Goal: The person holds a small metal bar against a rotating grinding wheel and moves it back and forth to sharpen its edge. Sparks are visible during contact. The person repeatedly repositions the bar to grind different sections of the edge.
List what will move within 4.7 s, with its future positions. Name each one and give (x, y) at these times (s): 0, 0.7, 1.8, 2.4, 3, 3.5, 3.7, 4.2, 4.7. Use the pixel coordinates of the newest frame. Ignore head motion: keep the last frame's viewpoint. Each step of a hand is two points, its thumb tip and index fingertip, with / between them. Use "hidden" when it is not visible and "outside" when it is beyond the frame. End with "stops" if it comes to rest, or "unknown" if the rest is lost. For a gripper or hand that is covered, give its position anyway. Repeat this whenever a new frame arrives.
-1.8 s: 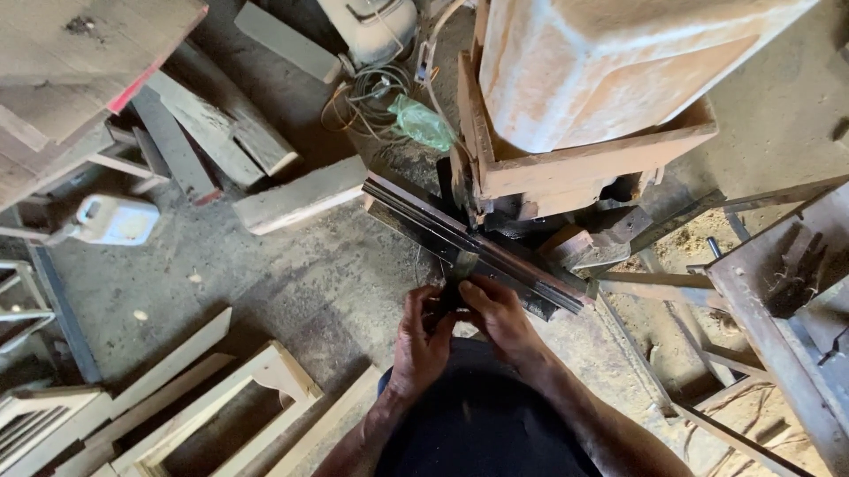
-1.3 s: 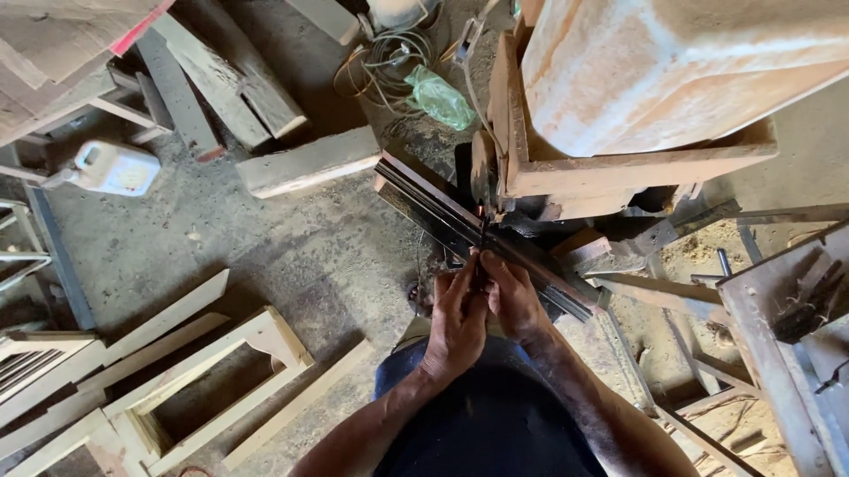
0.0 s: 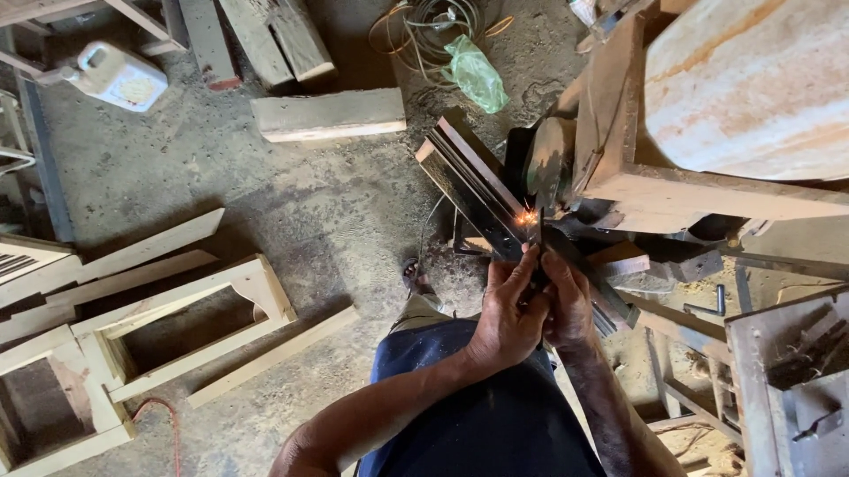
flat dark metal blade: (539, 258) (507, 265) (526, 250) (527, 242) (526, 245) (523, 255) (530, 251) (535, 241) (538, 240)
left hand: (540, 293)/(529, 245) (498, 296)/(483, 251) (524, 252)/(527, 229) (525, 247)/(526, 228) (523, 250)/(523, 232) (529, 239)/(530, 275) (545, 232)/(539, 272) (545, 223)/(538, 270) (557, 216)/(540, 262)
right hand: (547, 252)/(530, 265) (487, 263)/(496, 264) (528, 238)/(523, 267) (528, 233)/(520, 260) (532, 233)/(523, 263) (538, 242)/(525, 245) (538, 240)/(526, 237) (544, 236)/(536, 242) (541, 233)/(533, 226)

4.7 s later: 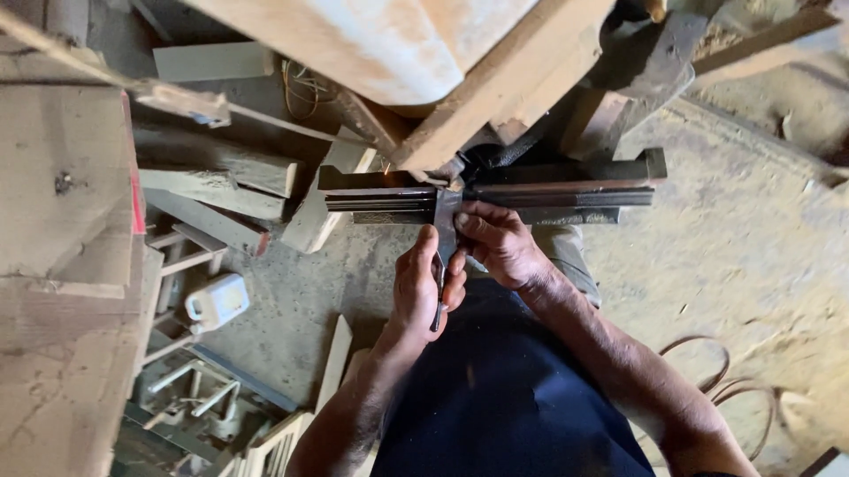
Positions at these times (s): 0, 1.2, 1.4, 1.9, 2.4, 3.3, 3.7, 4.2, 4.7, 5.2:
flat dark metal blade: (446, 238) (460, 241) (463, 241) (466, 239) (460, 238) (454, 325) (463, 305) (462, 281) (453, 272) (454, 246)
left hand: (427, 218)/(458, 263) (451, 226)/(483, 267) (454, 225)/(484, 268) (458, 233)/(480, 265) (451, 234)/(480, 261) (427, 341)/(466, 295) (465, 326)/(445, 276) (452, 300)/(446, 265) (440, 293)/(437, 262) (477, 288)/(447, 231)
right hand: (451, 220)/(443, 218) (464, 219)/(454, 220) (466, 220)/(457, 221) (472, 225)/(464, 228) (467, 224)/(455, 221) (484, 324)/(461, 321) (482, 299)/(456, 296) (484, 264)/(471, 280) (476, 260)/(456, 249) (461, 243)/(453, 263)

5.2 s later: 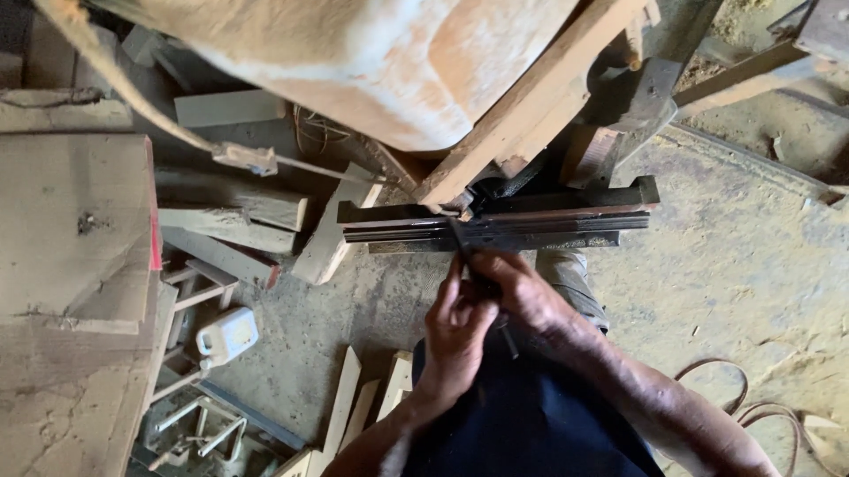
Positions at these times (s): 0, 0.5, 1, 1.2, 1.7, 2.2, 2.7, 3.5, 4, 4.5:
flat dark metal blade: (470, 265) (494, 271) (459, 281) (451, 315) (450, 352) (453, 360) (450, 361) (447, 369) (450, 275) (463, 278)
left hand: (493, 302)/(463, 251) (516, 285)/(469, 236) (475, 318)/(467, 278) (456, 345)/(451, 321) (443, 378)/(445, 338) (442, 388)/(452, 352) (438, 380)/(445, 345) (440, 380)/(442, 379) (444, 297)/(427, 265) (475, 303)/(461, 247)
right hand: (475, 262)/(469, 281) (475, 258)/(471, 273) (469, 302)/(466, 282) (465, 312)/(483, 325) (464, 331)/(482, 345) (485, 344)/(485, 314) (475, 343)/(473, 322) (486, 387)/(472, 316) (466, 276)/(476, 257) (460, 283)/(464, 261)

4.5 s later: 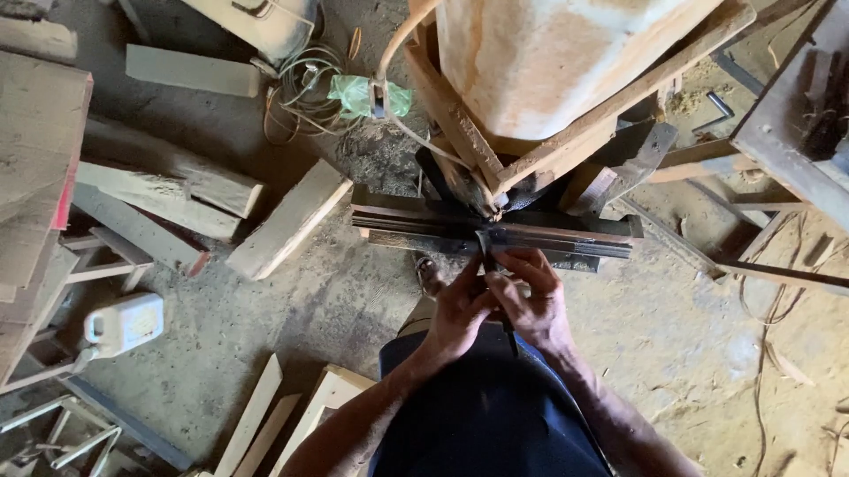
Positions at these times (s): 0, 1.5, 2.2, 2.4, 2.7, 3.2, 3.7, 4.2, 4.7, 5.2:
flat dark metal blade: (492, 270) (495, 252) (497, 259) (490, 258) (488, 259) (506, 261) (506, 262) (498, 257) (488, 258) (482, 257)
left hand: (505, 294)/(489, 244) (513, 263)/(478, 243) (513, 267)/(473, 253) (507, 268)/(468, 253) (505, 266)/(466, 254) (515, 270)/(481, 255) (514, 270)/(483, 255) (510, 269)/(476, 254) (504, 265)/(465, 253) (501, 264)/(458, 254)
right hand: (491, 274)/(496, 254) (515, 247)/(522, 255) (506, 248)/(512, 259) (500, 249)/(506, 257) (499, 249)/(506, 257) (511, 253)/(519, 262) (508, 254)/(515, 261) (508, 248)/(513, 254) (493, 249)/(497, 252) (494, 245)/(500, 253)

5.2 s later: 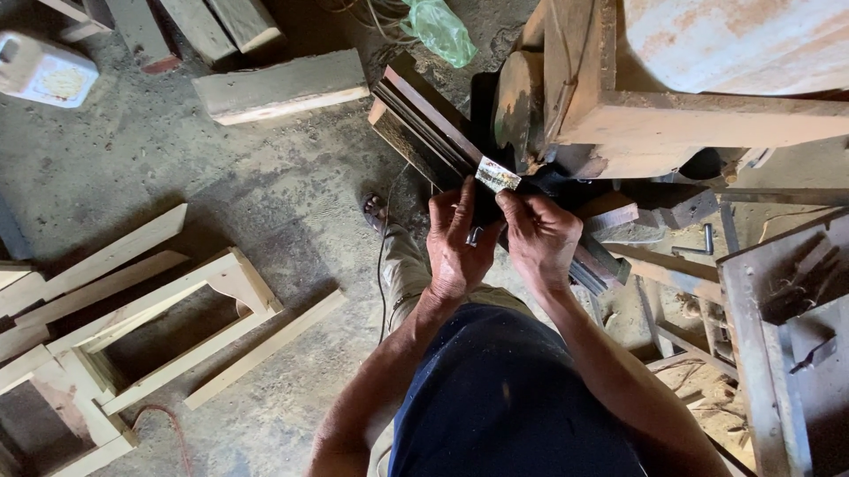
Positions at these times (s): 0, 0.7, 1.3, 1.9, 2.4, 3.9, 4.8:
flat dark metal blade: (487, 201) (488, 201) (503, 210) (509, 215) (506, 211) (487, 194) (510, 211)
left hand: (500, 220)/(471, 179) (500, 218)/(472, 179) (506, 224)/(488, 184) (509, 229)/(493, 191) (506, 227)/(489, 188) (491, 208)/(473, 166) (508, 227)/(495, 187)
right hand: (504, 199)/(504, 210) (505, 197)/(503, 211) (516, 206)/(513, 215) (521, 213)/(520, 225) (521, 211)/(519, 220) (501, 194)/(500, 205) (525, 210)/(523, 221)

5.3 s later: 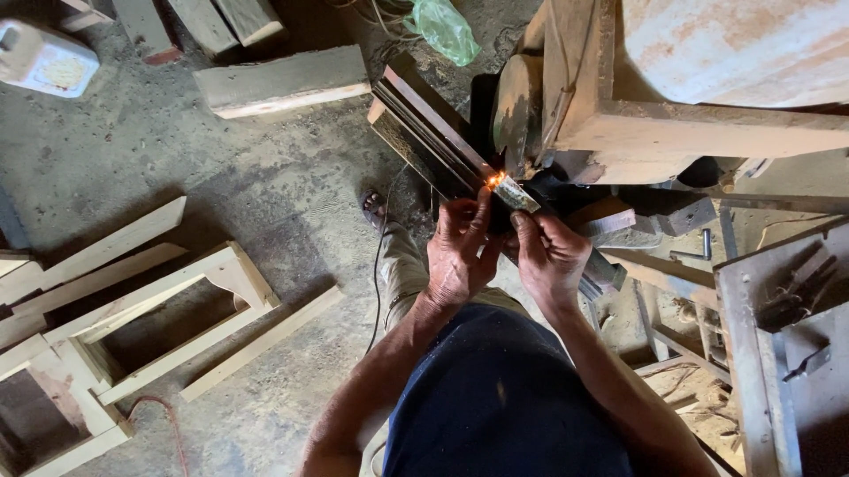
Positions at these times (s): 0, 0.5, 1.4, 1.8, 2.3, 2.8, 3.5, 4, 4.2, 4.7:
flat dark metal blade: (503, 216) (492, 206) (478, 192) (477, 193) (487, 203) (499, 210) (505, 217) stops
left hand: (500, 230)/(488, 192) (494, 222)/(477, 181) (482, 208)/(467, 168) (483, 209)/(465, 167) (489, 216)/(473, 176) (499, 226)/(484, 184) (502, 232)/(492, 192) stops
right hand: (517, 217)/(517, 230) (509, 204)/(507, 214) (492, 194)/(494, 200) (490, 194)/(492, 202) (503, 201)/(502, 210) (513, 209)/(511, 220) (518, 216)/(517, 228) stops

